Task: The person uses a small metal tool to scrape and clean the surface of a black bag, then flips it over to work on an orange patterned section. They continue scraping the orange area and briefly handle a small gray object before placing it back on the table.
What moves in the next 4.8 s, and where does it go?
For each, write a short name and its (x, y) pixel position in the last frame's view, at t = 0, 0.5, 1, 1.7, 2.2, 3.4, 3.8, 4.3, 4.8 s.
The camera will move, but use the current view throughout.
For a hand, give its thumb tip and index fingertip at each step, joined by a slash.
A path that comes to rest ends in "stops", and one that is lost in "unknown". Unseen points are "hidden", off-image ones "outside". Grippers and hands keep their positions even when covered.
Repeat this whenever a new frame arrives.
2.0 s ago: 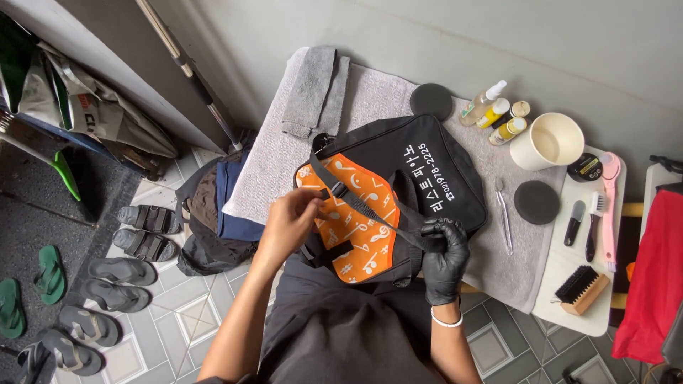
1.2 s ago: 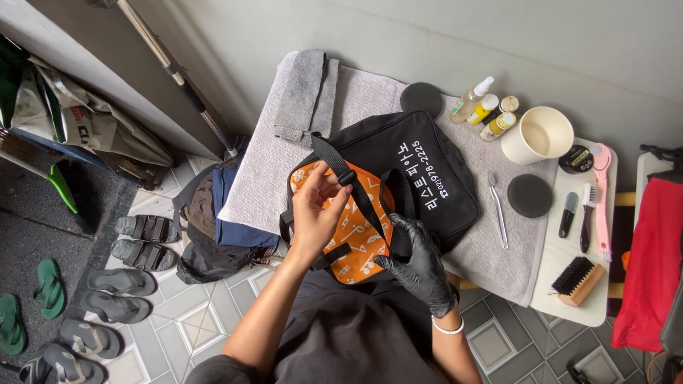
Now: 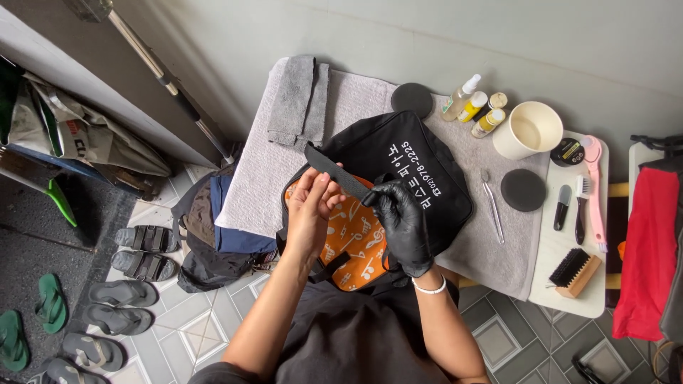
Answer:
black and orange bag: (379, 199) (386, 196) (404, 198) (410, 209) (414, 207) (403, 203) (380, 203) (380, 191) (393, 187)
left hand: (324, 176)/(327, 163) (340, 199)/(351, 191) (384, 249)/(389, 249) (377, 229)/(378, 205) (376, 235)/(380, 210) (360, 230)/(352, 171) (306, 163)/(306, 137) (297, 163)/(294, 141) (384, 286)/(344, 231)
right hand: (378, 193)/(368, 195) (379, 208)/(367, 206) (374, 218)/(357, 208) (404, 210)/(396, 192) (399, 209)/(392, 189) (399, 205)/(392, 179) (380, 343)/(394, 245) (440, 277)/(434, 227) (473, 217)/(469, 204)

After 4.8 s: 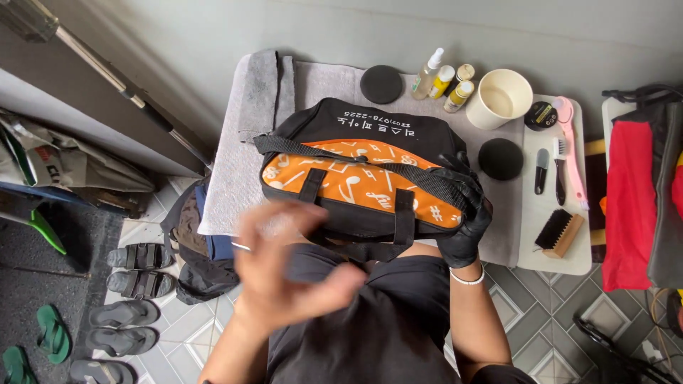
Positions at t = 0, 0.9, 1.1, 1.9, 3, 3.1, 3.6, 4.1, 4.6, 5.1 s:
black and orange bag: (368, 171) (380, 185) (377, 188) (373, 186) (414, 213) (415, 219) (377, 230) (313, 155) (321, 164) (321, 166)
left hand: (359, 268)/(310, 219) (348, 193)/(373, 188) (349, 188)/(353, 195) (330, 187)/(332, 151) (375, 224)/(367, 222) (365, 231)/(356, 227) (311, 209)/(268, 162) (267, 181)/(203, 159) (305, 184)/(290, 158) (362, 208)/(369, 203)
right hand: (449, 190)/(444, 178) (398, 215)/(392, 190) (382, 203)/(372, 202) (411, 186)/(408, 171) (561, 211)/(560, 205) (594, 247)/(591, 256) (549, 124)/(544, 156) (460, 121)/(461, 145) (400, 193)/(399, 190) (461, 191)/(462, 187)

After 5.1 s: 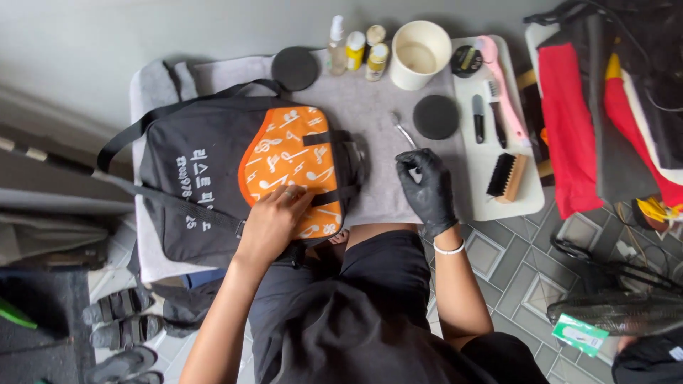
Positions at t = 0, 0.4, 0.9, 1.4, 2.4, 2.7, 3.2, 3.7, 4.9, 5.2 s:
black-handled metal thread snips: (479, 126) (481, 116) (471, 141) (468, 155) (345, 203) (330, 204) (331, 203) (331, 200) (327, 202) (332, 196)
small gray cap: (477, 105) (478, 102) (471, 126) (457, 136) (449, 143) stops
left hand: (305, 206)/(310, 199) (309, 201)/(310, 200) (304, 196)/(303, 195) (305, 197)/(305, 197) (300, 197)/(305, 199) (304, 196)/(302, 197) (300, 202)/(306, 196) (300, 198)/(302, 197) (300, 199)/(299, 201) (290, 223)/(283, 226)
right hand: (399, 162)/(398, 159) (472, 121)/(481, 110) (472, 137)/(469, 136) (455, 146)/(466, 157) (344, 209)/(342, 185) (330, 210)/(327, 192) (329, 204)/(328, 191) (328, 203)/(326, 187) (319, 202)/(321, 198) (320, 197)/(320, 192)

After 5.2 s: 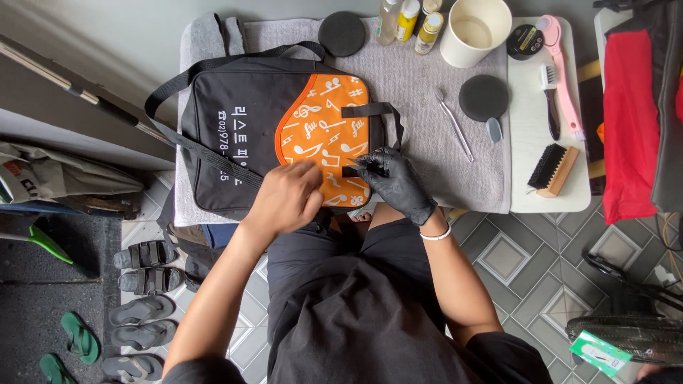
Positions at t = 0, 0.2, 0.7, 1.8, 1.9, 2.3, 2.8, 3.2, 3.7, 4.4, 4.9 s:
black-handled metal thread snips: (366, 165) (365, 164) (369, 163) (360, 115) (360, 115) (363, 114) (358, 115) (356, 113) (356, 112) (362, 109) (356, 115)
left hand: (321, 187)/(313, 190) (280, 241)/(272, 249) (316, 145)/(322, 139) (340, 114)/(334, 111) (337, 112)/(334, 110) (337, 121)/(342, 113) (321, 103)/(326, 99) (321, 103)/(324, 98) (322, 103)/(326, 99) (337, 110)/(340, 109) (336, 110)/(334, 108)
right hand: (353, 167)/(353, 162) (354, 165)/(354, 163) (355, 165)/(356, 160) (358, 122)/(358, 107) (359, 121)/(359, 108) (359, 119)/(360, 107) (355, 117)/(353, 108) (353, 115)/(352, 109) (354, 114)/(352, 109) (358, 111)/(361, 102) (355, 119)/(355, 107)

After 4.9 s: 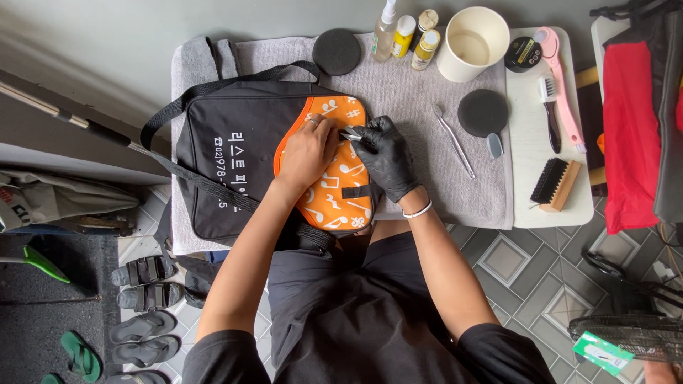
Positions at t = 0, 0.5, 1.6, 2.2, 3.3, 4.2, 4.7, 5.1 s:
black-handled metal thread snips: (355, 137) (355, 135) (364, 130) (362, 131) (366, 124) (363, 124) (365, 125) (369, 124)
right hand: (354, 140)/(354, 129) (351, 138)/(350, 130) (359, 132)/(359, 122) (359, 135)/(362, 123) (365, 129)/(368, 116) (362, 130)/(364, 117) (362, 129)/(364, 115) (365, 125)/(365, 114)

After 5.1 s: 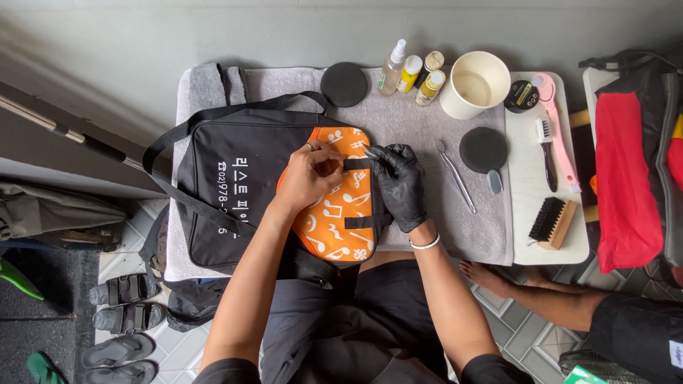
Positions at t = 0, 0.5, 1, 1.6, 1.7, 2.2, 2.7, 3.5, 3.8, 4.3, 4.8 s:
black-handled metal thread snips: (375, 157) (361, 159) (373, 151) (372, 154) (372, 155) (378, 201) (378, 200) (368, 173) (368, 167) stops
left hand: (341, 172)/(341, 158) (336, 165)/(338, 156) (340, 161)/(343, 156) (343, 205)/(347, 197) (343, 222)/(345, 210) (336, 229)/(344, 219) (331, 198)/(339, 184) (352, 175)/(347, 166) (353, 173)/(348, 164) (349, 169)/(329, 137) (312, 143)/(302, 119)
right hand: (370, 157)/(371, 148) (362, 163)/(360, 153) (373, 158)/(373, 146) (371, 158)/(373, 148) (373, 158)/(375, 147) (377, 206)/(378, 191) (376, 204)/(379, 189) (371, 179)/(370, 168) (369, 169)/(368, 160) stops

